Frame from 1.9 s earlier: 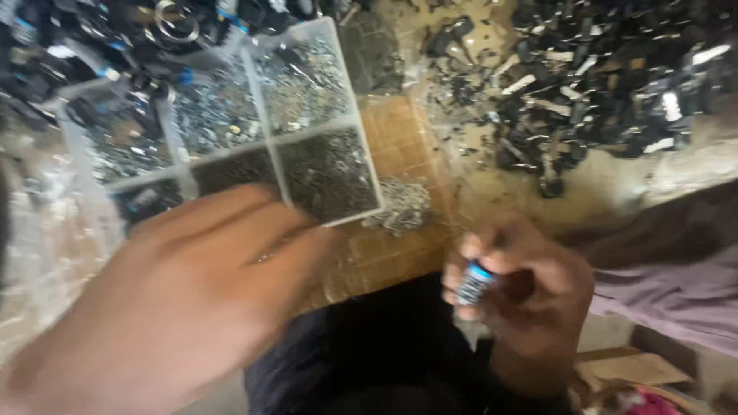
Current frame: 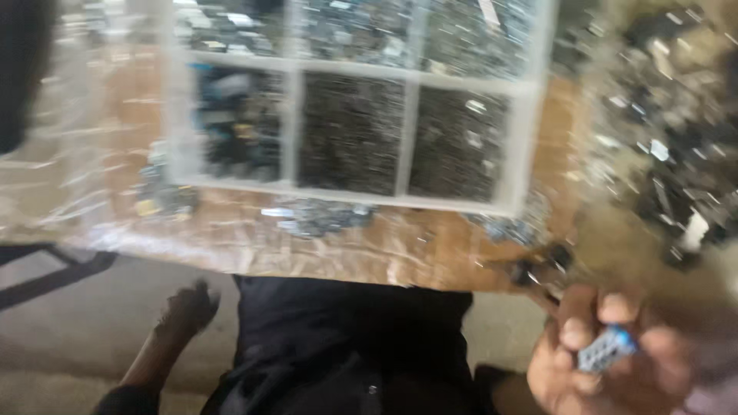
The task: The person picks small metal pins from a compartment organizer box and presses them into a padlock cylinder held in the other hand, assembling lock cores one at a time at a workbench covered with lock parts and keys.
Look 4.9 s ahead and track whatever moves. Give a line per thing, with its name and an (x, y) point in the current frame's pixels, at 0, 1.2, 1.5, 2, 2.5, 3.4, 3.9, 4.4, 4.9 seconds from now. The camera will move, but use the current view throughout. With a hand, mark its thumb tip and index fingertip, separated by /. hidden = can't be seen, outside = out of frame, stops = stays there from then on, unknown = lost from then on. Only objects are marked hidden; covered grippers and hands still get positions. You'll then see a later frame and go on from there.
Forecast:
grey lock cylinder with blue cap: (604, 348) (385, 347) (374, 346) (413, 369) (400, 332) (457, 338) (426, 323) (400, 342) (474, 347)
left hand: (226, 296)/(226, 293) (215, 292)/(226, 269) (214, 278)/(219, 269) (315, 278)/(324, 243) (310, 317)/(305, 311) (406, 296)/(415, 263) (408, 330)/(406, 314) (391, 350)/(390, 321) (435, 272)/(458, 238)
right hand: (643, 343)/(614, 314) (379, 384)/(393, 343) (370, 380)/(385, 342) (401, 393)/(415, 360) (395, 359)/(415, 316) (439, 361)/(469, 325) (417, 347)/(444, 310) (408, 370)/(424, 339) (466, 372)/(490, 342)

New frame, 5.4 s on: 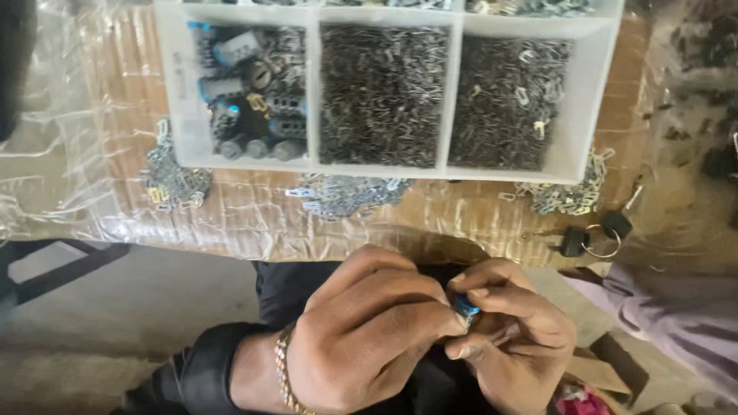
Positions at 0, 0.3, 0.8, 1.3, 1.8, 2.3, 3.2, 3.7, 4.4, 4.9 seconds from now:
grey lock cylinder with blue cap: (464, 309) (389, 350) (461, 307) (478, 325) (472, 358) (505, 321) (339, 344) (386, 298) (430, 304) (578, 322)
left hand: (418, 339)/(426, 325) (379, 357)/(374, 330) (343, 274)/(356, 259) (458, 350)/(474, 348) (494, 360)/(510, 342) (409, 298)/(435, 283) (283, 364)/(283, 335) (266, 284)/(255, 273) (419, 329)/(425, 317) (548, 343)/(571, 297)
right hand: (457, 332)/(474, 291) (408, 348)/(411, 321) (454, 332)/(477, 284) (482, 342)/(495, 315) (475, 356)/(488, 326) (504, 343)/(524, 302) (350, 341)/(350, 309) (387, 326)/(394, 276) (433, 324)/(442, 286) (563, 326)/(583, 306)

